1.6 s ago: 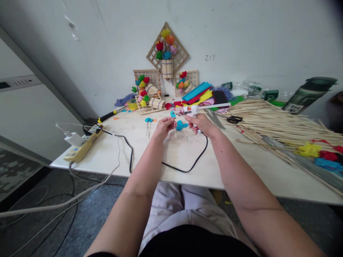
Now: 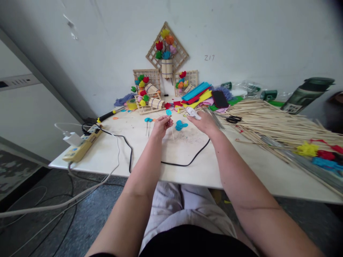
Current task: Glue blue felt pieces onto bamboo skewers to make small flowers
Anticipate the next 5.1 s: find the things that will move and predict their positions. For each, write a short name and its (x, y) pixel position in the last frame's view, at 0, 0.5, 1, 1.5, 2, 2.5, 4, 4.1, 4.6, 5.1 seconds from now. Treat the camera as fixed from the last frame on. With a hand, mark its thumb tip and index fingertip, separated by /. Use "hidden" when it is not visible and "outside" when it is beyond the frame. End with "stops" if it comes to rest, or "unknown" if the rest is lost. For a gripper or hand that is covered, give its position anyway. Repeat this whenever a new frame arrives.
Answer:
white hot glue gun: (191, 113) (193, 128) (195, 134) stops
bamboo skewer with blue felt tip: (170, 121) (169, 120) (170, 121) (172, 122) (173, 122) (173, 122) (179, 126) (180, 127) (182, 127) (180, 124)
left hand: (171, 116)/(169, 118) (169, 115)/(167, 116) (170, 116)/(169, 117) (173, 118)/(171, 119) (174, 118)/(172, 119) (174, 117)/(172, 119) (181, 121)/(179, 122) (182, 122)/(180, 123) (184, 125)/(182, 126) (182, 122)/(181, 123)
right hand: (188, 117)/(193, 117) (192, 134)/(197, 127) (202, 121)/(206, 124) (212, 124)/(209, 121) (215, 121)/(213, 118) (221, 119)/(218, 116) (191, 109)/(191, 110) (191, 110)/(191, 108) (192, 110)/(193, 112) (183, 118)/(184, 121)

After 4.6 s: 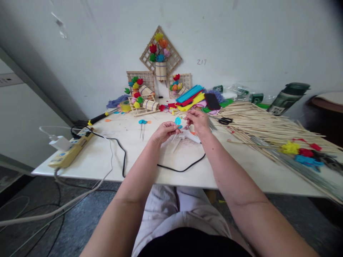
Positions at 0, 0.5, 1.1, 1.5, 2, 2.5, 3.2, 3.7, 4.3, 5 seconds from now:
bamboo skewer with blue felt tip: (176, 129) (175, 126) (171, 123) (172, 123) (172, 123) (171, 123) (171, 123) (171, 122) (171, 122) (167, 122)
left hand: (178, 127)/(176, 128) (176, 124)/(175, 125) (171, 120)/(170, 122) (172, 121)/(171, 122) (172, 121)/(172, 122) (171, 120)/(171, 121) (171, 119)/(171, 121) (171, 119)/(171, 121) (171, 119)/(170, 121) (168, 118)/(167, 121)
right hand: (185, 112)/(187, 114) (177, 120)/(178, 123) (176, 125)/(178, 128) (174, 128)/(177, 133) (174, 129)/(176, 133) (171, 128)/(175, 132) (171, 128)/(174, 133) (171, 128)/(172, 133) (176, 124)/(176, 129) (188, 139)/(192, 134)

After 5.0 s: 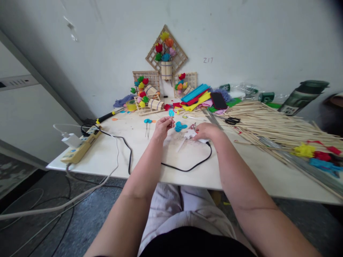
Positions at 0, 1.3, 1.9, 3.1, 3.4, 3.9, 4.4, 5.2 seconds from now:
white hot glue gun: (192, 135) (195, 109) (189, 112) (189, 112) (189, 112) stops
right hand: (193, 139)/(197, 134) (189, 119)/(189, 123) (184, 117)/(190, 125) stops

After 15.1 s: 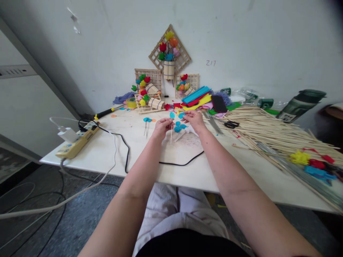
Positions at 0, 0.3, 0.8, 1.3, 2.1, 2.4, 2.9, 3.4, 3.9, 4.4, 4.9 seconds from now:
bamboo skewer with blue felt tip: (171, 125) (172, 125) (173, 125) (174, 126) (174, 126) (174, 126) (174, 126) (175, 126) (173, 119) (171, 117) (167, 121)
small blue felt piece: (182, 115) (181, 114) (179, 114) (177, 116) (177, 117) (176, 116) (176, 117) (177, 117) (171, 113) (168, 110) (164, 115)
left hand: (174, 120)/(173, 121) (175, 120)/(173, 122) (175, 121)/(174, 122) (177, 122)/(175, 123) (177, 122)/(176, 123) (177, 122)/(176, 122) (177, 122)/(175, 123) (178, 123)/(176, 123) (173, 119)/(172, 119) (170, 118)/(170, 116) (168, 116)/(167, 118)
right hand: (182, 115)/(183, 113) (183, 114)/(183, 113) (181, 114)/(181, 112) (178, 114)/(179, 112) (178, 114)/(179, 114) (179, 110)/(180, 114) (174, 116)/(177, 119) (176, 117)/(179, 119) (178, 114)/(176, 119) (172, 123)/(173, 125) (172, 127)/(172, 128)

